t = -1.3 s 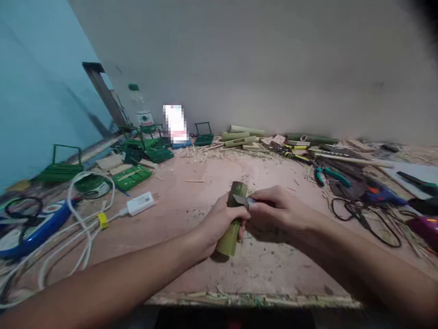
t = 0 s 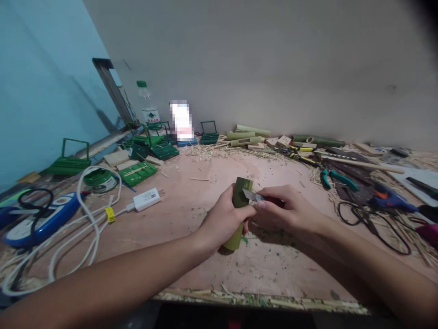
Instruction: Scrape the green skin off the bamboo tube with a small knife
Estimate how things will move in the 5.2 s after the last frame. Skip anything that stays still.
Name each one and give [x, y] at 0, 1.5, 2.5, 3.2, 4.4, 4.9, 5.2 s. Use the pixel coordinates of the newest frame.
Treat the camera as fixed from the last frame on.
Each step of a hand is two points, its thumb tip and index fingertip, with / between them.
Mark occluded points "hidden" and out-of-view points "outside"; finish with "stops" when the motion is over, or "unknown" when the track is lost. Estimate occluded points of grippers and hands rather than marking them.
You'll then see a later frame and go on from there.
small knife with red handle: [261, 198] [256, 200] [257, 200] [282, 170] [259, 196] stops
right hand: [255, 203]/[261, 213] [252, 204]/[261, 215] [253, 203]/[259, 216] [276, 164]/[277, 179] [256, 198]/[250, 179] [257, 205]/[253, 187] [256, 203]/[253, 188]

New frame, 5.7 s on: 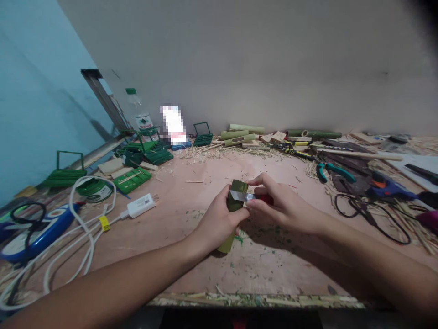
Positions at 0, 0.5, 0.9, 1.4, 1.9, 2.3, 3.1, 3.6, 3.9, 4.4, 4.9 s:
right hand: [248, 202]/[246, 189] [249, 200]/[252, 194] [249, 200]/[250, 192] [247, 205]/[245, 188] [249, 202]/[249, 191] [249, 200]/[250, 192] [249, 200]/[252, 193] [247, 204]/[247, 191] [248, 202]/[248, 193] [251, 201]/[255, 195] [251, 199]/[256, 198]

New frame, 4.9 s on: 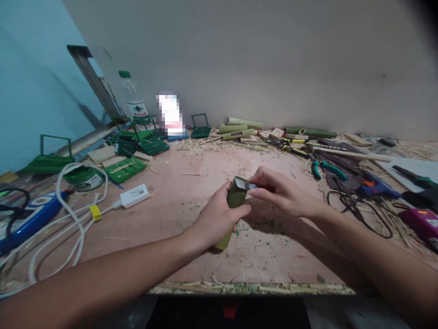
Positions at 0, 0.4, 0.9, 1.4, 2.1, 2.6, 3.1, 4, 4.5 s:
small knife with red handle: [253, 186] [253, 186] [255, 183] [259, 174] [244, 192] [245, 192] [244, 192] [267, 164] [261, 170]
left hand: [252, 206]/[247, 191] [252, 207]/[246, 192] [254, 206]/[245, 193] [256, 203]/[244, 190] [247, 201]/[240, 190] [246, 203]/[240, 192] [245, 201]/[238, 191] [254, 206]/[246, 196] [248, 199]/[239, 188]
right hand: [249, 192]/[255, 191] [251, 191]/[255, 191] [251, 187]/[254, 188] [255, 177]/[259, 177] [244, 196]/[254, 207] [243, 197]/[252, 206] [243, 195]/[253, 206] [259, 165]/[269, 181] [255, 174]/[260, 185]

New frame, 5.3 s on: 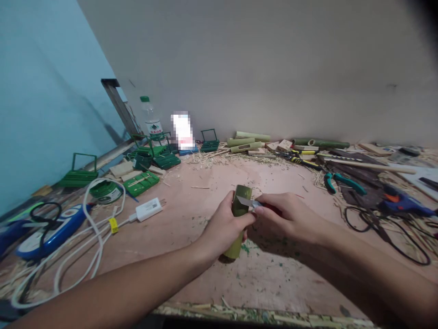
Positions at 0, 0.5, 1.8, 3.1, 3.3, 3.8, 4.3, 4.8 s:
green bamboo tube: [237, 222] [237, 222] [238, 222] [237, 222] [247, 234] [236, 222] stops
small knife with red handle: [256, 205] [254, 206] [271, 179] [256, 203] [269, 183] [262, 196] [260, 201] [267, 187]
left hand: [257, 216]/[249, 204] [254, 214]/[247, 204] [260, 214]/[249, 204] [254, 214]/[248, 202] [267, 230]/[262, 209] [257, 214]/[248, 201] [259, 219]/[252, 204] [258, 215]/[249, 204]
right hand: [255, 209]/[264, 219] [253, 210]/[264, 222] [267, 181]/[277, 196] [255, 207]/[261, 216] [264, 188]/[276, 202] [261, 199]/[264, 208] [260, 205]/[262, 214] [264, 191]/[273, 204]

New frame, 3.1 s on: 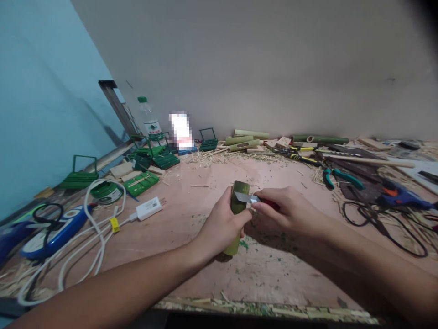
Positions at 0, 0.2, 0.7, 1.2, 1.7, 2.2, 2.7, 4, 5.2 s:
green bamboo tube: [236, 218] [245, 230] [235, 219] [238, 222] [237, 220] [237, 220] [244, 231] [242, 228] [238, 220]
small knife with red handle: [255, 200] [267, 180] [261, 192] [258, 198] [265, 184] [257, 200] [265, 182] [267, 179] [271, 175]
left hand: [253, 211]/[247, 199] [265, 226]/[260, 206] [255, 211]/[247, 198] [257, 215]/[250, 201] [256, 212]/[248, 201] [256, 213]/[250, 201] [263, 224]/[257, 204] [262, 221]/[256, 206] [258, 216]/[251, 200]
right hand: [254, 204]/[260, 212] [262, 185]/[275, 198] [259, 196]/[263, 205] [258, 202]/[261, 211] [262, 188]/[272, 200] [256, 204]/[258, 213] [262, 186]/[272, 199] [265, 181]/[276, 194] [267, 179]/[274, 192]

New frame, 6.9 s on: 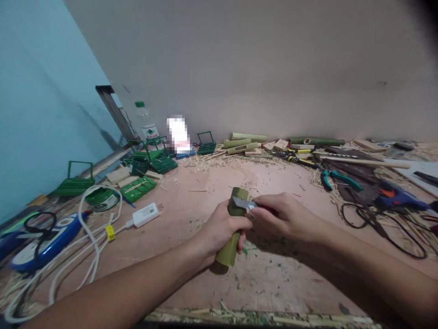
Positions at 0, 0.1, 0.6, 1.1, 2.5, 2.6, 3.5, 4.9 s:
green bamboo tube: [233, 227] [238, 235] [234, 227] [236, 232] [234, 227] [234, 227] [235, 226] [238, 226]
small knife with red handle: [253, 207] [264, 185] [253, 207] [256, 200] [260, 198] [255, 206] [254, 200] [274, 169]
left hand: [256, 228]/[249, 218] [260, 234]/[251, 221] [255, 224]/[247, 213] [258, 232]/[252, 218] [252, 225]/[247, 213] [252, 224]/[248, 212] [251, 223]/[248, 209] [260, 222]/[251, 204]
right hand: [253, 205]/[261, 217] [259, 187]/[270, 202] [252, 211]/[258, 220] [255, 203]/[262, 214] [256, 199]/[265, 213] [252, 209]/[258, 222] [253, 200]/[263, 213] [270, 172]/[274, 186]

